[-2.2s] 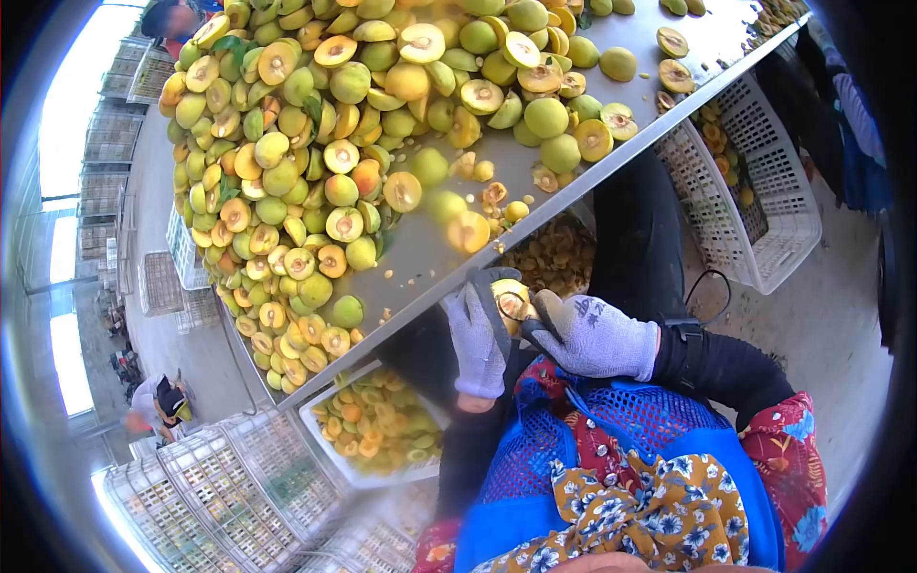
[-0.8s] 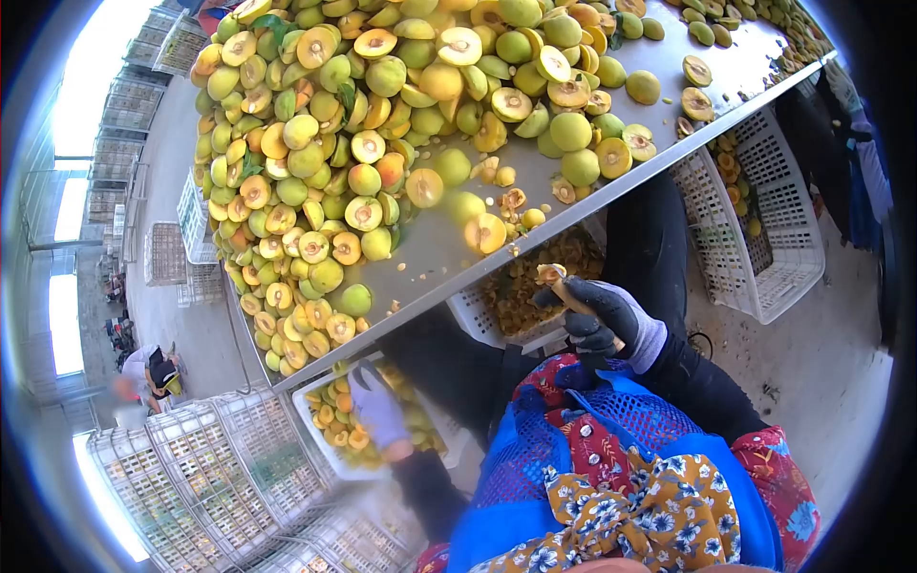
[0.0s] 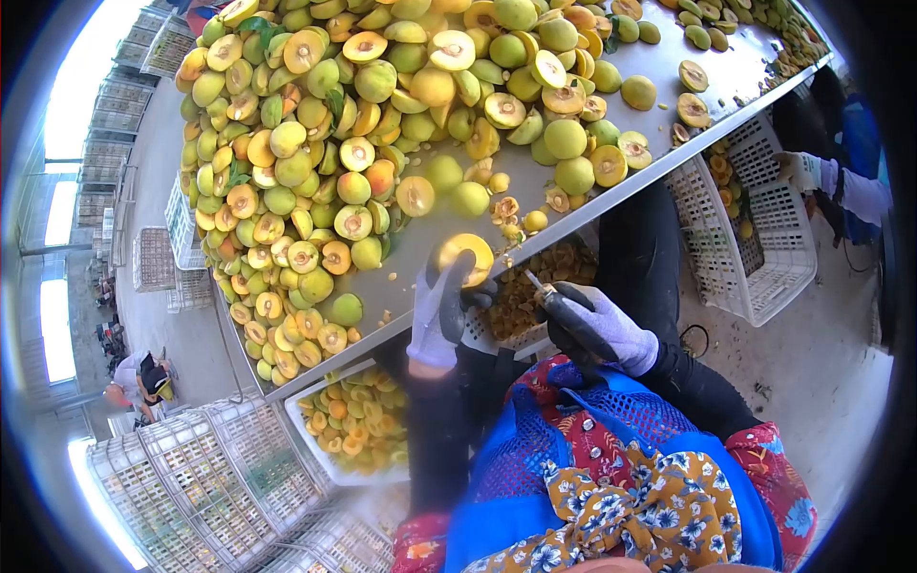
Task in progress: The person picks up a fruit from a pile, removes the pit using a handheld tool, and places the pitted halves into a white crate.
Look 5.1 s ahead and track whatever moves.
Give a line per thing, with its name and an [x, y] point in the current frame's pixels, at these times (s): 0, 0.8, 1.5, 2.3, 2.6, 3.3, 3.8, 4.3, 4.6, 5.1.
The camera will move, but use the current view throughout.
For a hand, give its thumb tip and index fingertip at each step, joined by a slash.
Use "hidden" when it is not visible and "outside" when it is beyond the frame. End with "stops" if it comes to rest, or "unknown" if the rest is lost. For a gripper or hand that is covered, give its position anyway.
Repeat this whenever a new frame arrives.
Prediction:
wooden-handled pitting tool: [545, 292] [525, 316] [543, 331] [543, 342] [543, 346] [538, 335] [543, 342] [549, 350] [542, 346] [546, 327]
yellow peach half: [466, 259] [500, 296] [522, 310] [528, 316] [530, 325] [525, 317] [522, 316] [540, 322] [532, 310] [479, 327]
left hand: [458, 247]/[462, 235] [484, 298]/[485, 281] [506, 300]/[510, 287] [520, 315]/[519, 301] [528, 320]/[529, 307] [519, 314]/[520, 301] [511, 319]/[509, 300] [529, 302]/[546, 307] [503, 296]/[534, 294] [502, 329]/[476, 308]
right hand: [549, 299]/[549, 322] [522, 332]/[527, 349] [534, 343]/[539, 358] [544, 341]/[541, 370] [545, 345]/[542, 371] [536, 351]/[549, 344] [542, 365]/[542, 381] [546, 329]/[546, 358] [542, 326]/[545, 356] [547, 303]/[539, 336]

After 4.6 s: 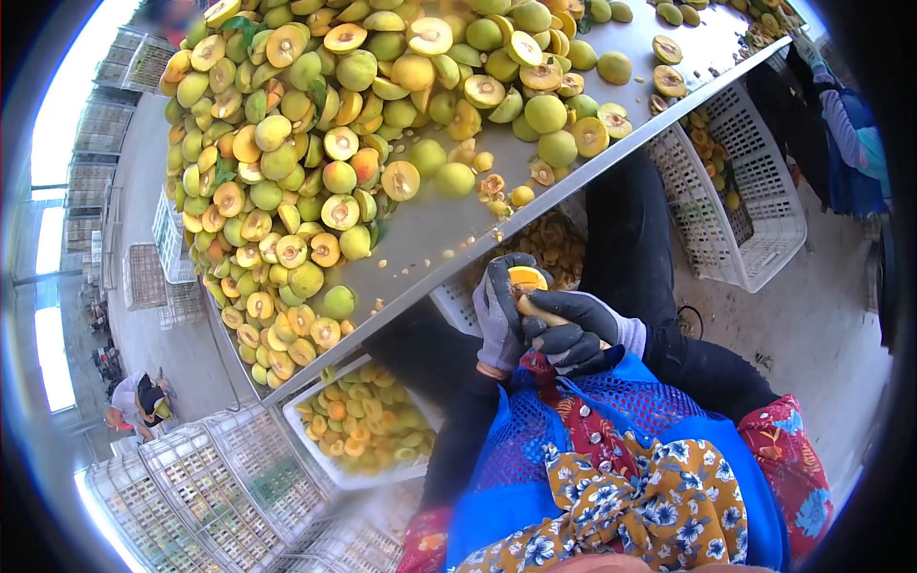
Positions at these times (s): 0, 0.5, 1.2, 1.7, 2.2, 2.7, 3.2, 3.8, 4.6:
wooden-handled pitting tool: [540, 312] [542, 293] [527, 315] [515, 326] [512, 333] [530, 349] [544, 323] [573, 289] [532, 270]
yellow peach half: [526, 282] [472, 302] hidden hidden hidden hidden hidden hidden hidden
left hand: [496, 267]/[527, 265] [497, 300]/[469, 280] [417, 414]/[392, 414] [334, 365]/[321, 361] [333, 398]/[315, 398] [351, 440]/[347, 443] [305, 312]/[275, 320] [394, 223]/[372, 202] [400, 226]/[437, 219]
right hand: [537, 293]/[544, 321] [540, 267]/[536, 303] [518, 296]/[528, 323] [505, 309]/[514, 333] [500, 314]/[509, 335] [524, 328]/[531, 350] [538, 305]/[542, 327] [569, 270]/[571, 295] [538, 288]/[545, 277]

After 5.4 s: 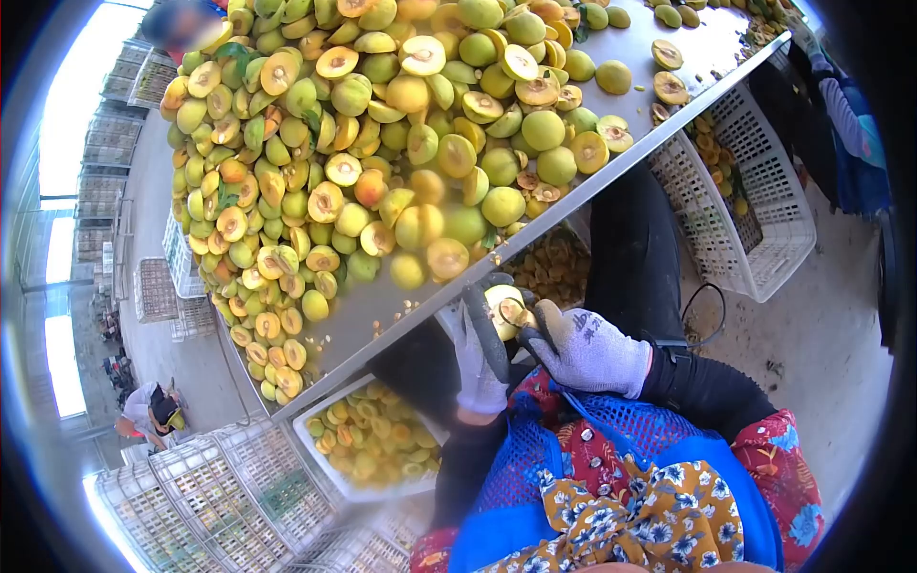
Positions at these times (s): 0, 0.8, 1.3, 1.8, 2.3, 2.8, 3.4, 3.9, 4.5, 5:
wooden-handled pitting tool: [527, 318] [549, 332] [568, 304] [551, 329] [507, 323] [512, 331] [530, 332] [531, 343] [544, 355] [523, 337]
pale yellow peach half: [503, 309] [528, 307] [434, 359] hidden hidden hidden hidden hidden hidden hidden
yellow-green peach half: [407, 269] [407, 269] [407, 269] [427, 288] [453, 313] [489, 321] [512, 316] [513, 322] [521, 319] [516, 311]
left hand: [491, 298]/[500, 280] [504, 290]/[529, 289] [416, 351]/[430, 340] [413, 268]/[376, 262] [394, 300]/[443, 276] [487, 310]/[487, 298] [495, 308]/[501, 295] [489, 311]/[504, 301] [480, 310]/[514, 293] [522, 311]/[512, 299]
right hand: [530, 342]/[544, 328] [549, 315]/[555, 350] [573, 282]/[570, 321] [547, 312]/[546, 341] [516, 348]/[524, 321] [516, 359]/[530, 336] [532, 359]/[546, 333] [530, 355]/[532, 373] [538, 330]/[537, 369] [525, 341]/[518, 364]

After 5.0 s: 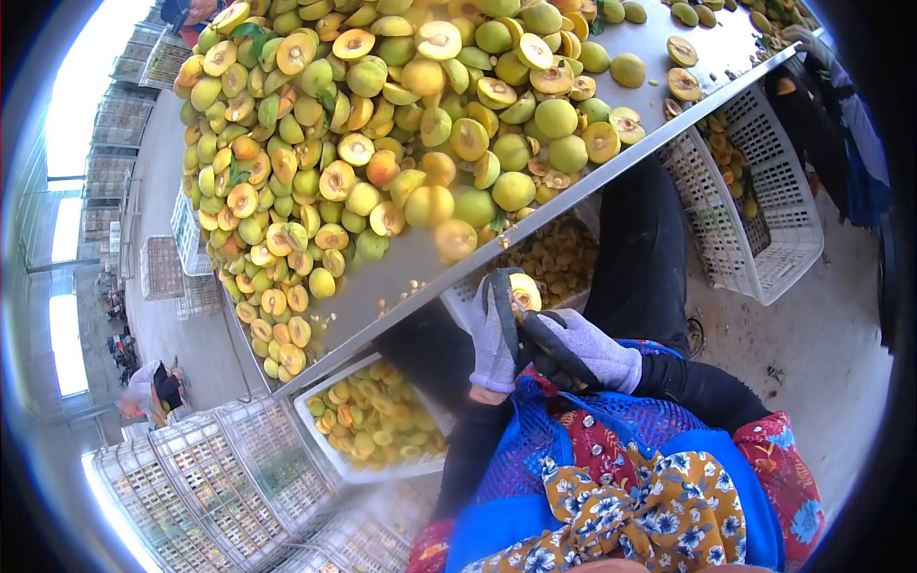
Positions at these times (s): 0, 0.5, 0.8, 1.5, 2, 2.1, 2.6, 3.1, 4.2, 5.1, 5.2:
wooden-handled pitting tool: [527, 319] [563, 296] [562, 307] [548, 303] [530, 290] [532, 294] [533, 310] [518, 321] [553, 296] [510, 292] [515, 299]
yellow-green peach half: [521, 294] [513, 303] [427, 345] hidden hidden hidden hidden hidden hidden hidden hidden
yellow peach half: [456, 239] [456, 239] [456, 239] [454, 238] [482, 274] [486, 283] [501, 301] [507, 304] hidden hidden hidden
yellow peach half: [421, 206] [421, 206] [421, 206] [421, 206] [421, 206] [421, 206] [421, 206] [421, 206] [421, 206] [473, 280] [485, 289]
left hand: [528, 294]/[519, 282] [517, 300]/[522, 277] [429, 352]/[422, 337] [460, 244]/[432, 234] [456, 257]/[476, 253] [471, 265]/[477, 249] [510, 290]/[496, 269] [485, 295]/[497, 283] [370, 372]/[350, 371] [425, 259]/[471, 248] [461, 277]/[479, 260]
right hand: [530, 322]/[521, 347] [566, 272]/[564, 313] [559, 284]/[554, 317] [549, 297]/[553, 328] [534, 315]/[547, 292] [537, 320]/[550, 296] [538, 338]/[556, 313] [525, 337]/[534, 361] [553, 294]/[539, 295] [518, 316]/[532, 294] [517, 322]/[531, 301]

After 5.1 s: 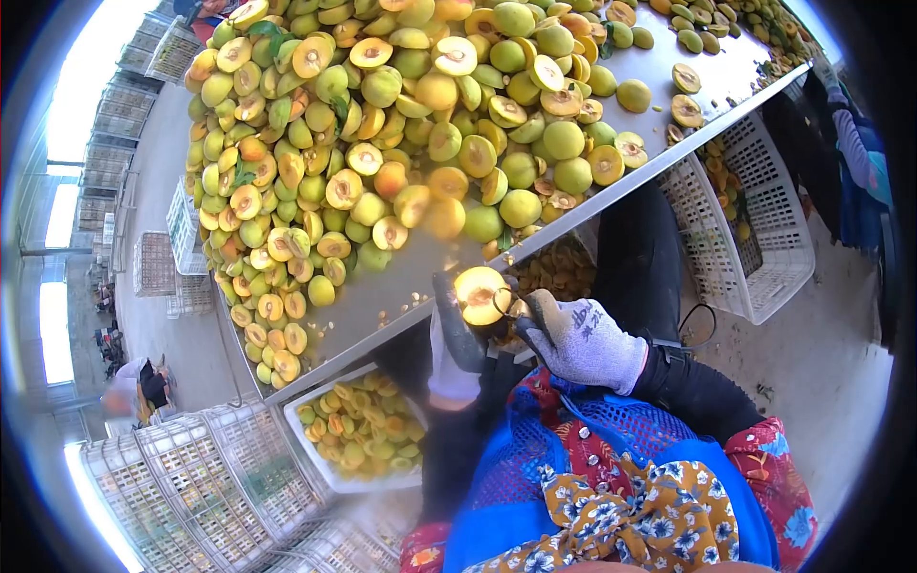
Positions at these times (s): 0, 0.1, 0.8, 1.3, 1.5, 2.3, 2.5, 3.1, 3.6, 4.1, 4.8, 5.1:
wooden-handled pitting tool: [517, 308] [522, 315] [547, 341] [560, 319] [551, 325] [532, 301] [519, 306] [535, 336] [560, 360] [567, 338] [566, 323] [564, 332]
yellow peach half: [480, 295] [492, 305] [525, 310] [379, 376] hidden hidden hidden hidden hidden hidden hidden hidden
orange-yellow peach half: [444, 218] [444, 218] [444, 218] [444, 218] [444, 218] [445, 246] [482, 284] [519, 321] [546, 332] [441, 364] hidden hidden
yellow peach half: [390, 233] [390, 233] [390, 233] [390, 233] [390, 233] [390, 233] [390, 233] [390, 233] [390, 233] [390, 233] [407, 247] [465, 317]
left hand: [435, 273]/[479, 264] [471, 292]/[486, 275] [489, 297]/[527, 287] [369, 370]/[359, 364] [365, 340]/[355, 335] [452, 243]/[440, 228] [457, 271]/[475, 254] [498, 310]/[504, 296] [527, 321]/[538, 305] [446, 355]/[422, 345] [408, 254]/[381, 244] [463, 315]/[466, 300]
right hand: [525, 332]/[538, 310] [523, 337]/[537, 317] [545, 323]/[542, 356] [561, 299]/[537, 329] [553, 303]/[528, 317] [532, 320]/[540, 318] [526, 331]/[536, 310] [529, 371]/[537, 356] [560, 342]/[559, 373] [571, 318]/[553, 348] [567, 298]/[540, 318] [567, 312]/[540, 327]

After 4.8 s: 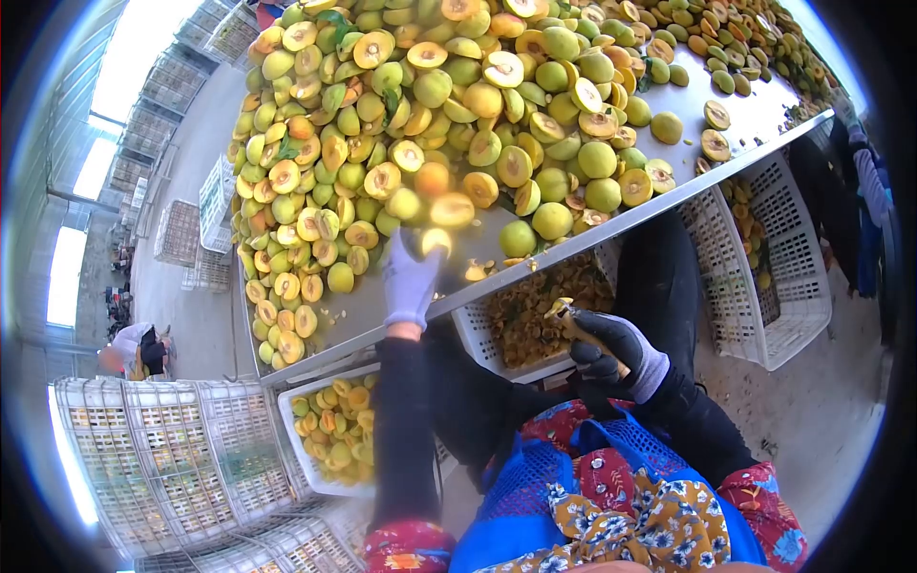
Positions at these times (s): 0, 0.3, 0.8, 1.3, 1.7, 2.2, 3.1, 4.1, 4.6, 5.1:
wooden-handled pitting tool: [583, 332] [580, 340] [564, 354] [578, 378] [598, 332] [599, 330] [559, 370] [581, 380] [584, 342] [585, 336]
yellow peach half: [434, 244] [482, 313] [543, 344] [558, 347] [429, 374] hidden hidden hidden hidden hidden
green peach half: [517, 239] [517, 239] [517, 239] [517, 239] [517, 239] [516, 228] [537, 350] [565, 347] [392, 388] hidden
left hand: [434, 248]/[410, 235] [481, 307]/[485, 295] [537, 338]/[537, 323] [541, 330]/[559, 327] [411, 364]/[409, 355] [533, 234]/[497, 218] [516, 341]/[535, 323] [559, 341]/[570, 331] [382, 381]/[368, 374] [458, 214]/[436, 202]
right hand: [587, 307]/[557, 325] [586, 318]/[556, 333] [566, 375]/[580, 361] [580, 355]/[568, 385] [603, 308]/[592, 344] [602, 323]/[597, 353] [552, 395]/[562, 384] [580, 360]/[575, 388] [586, 321]/[577, 356] [588, 331]/[587, 360]

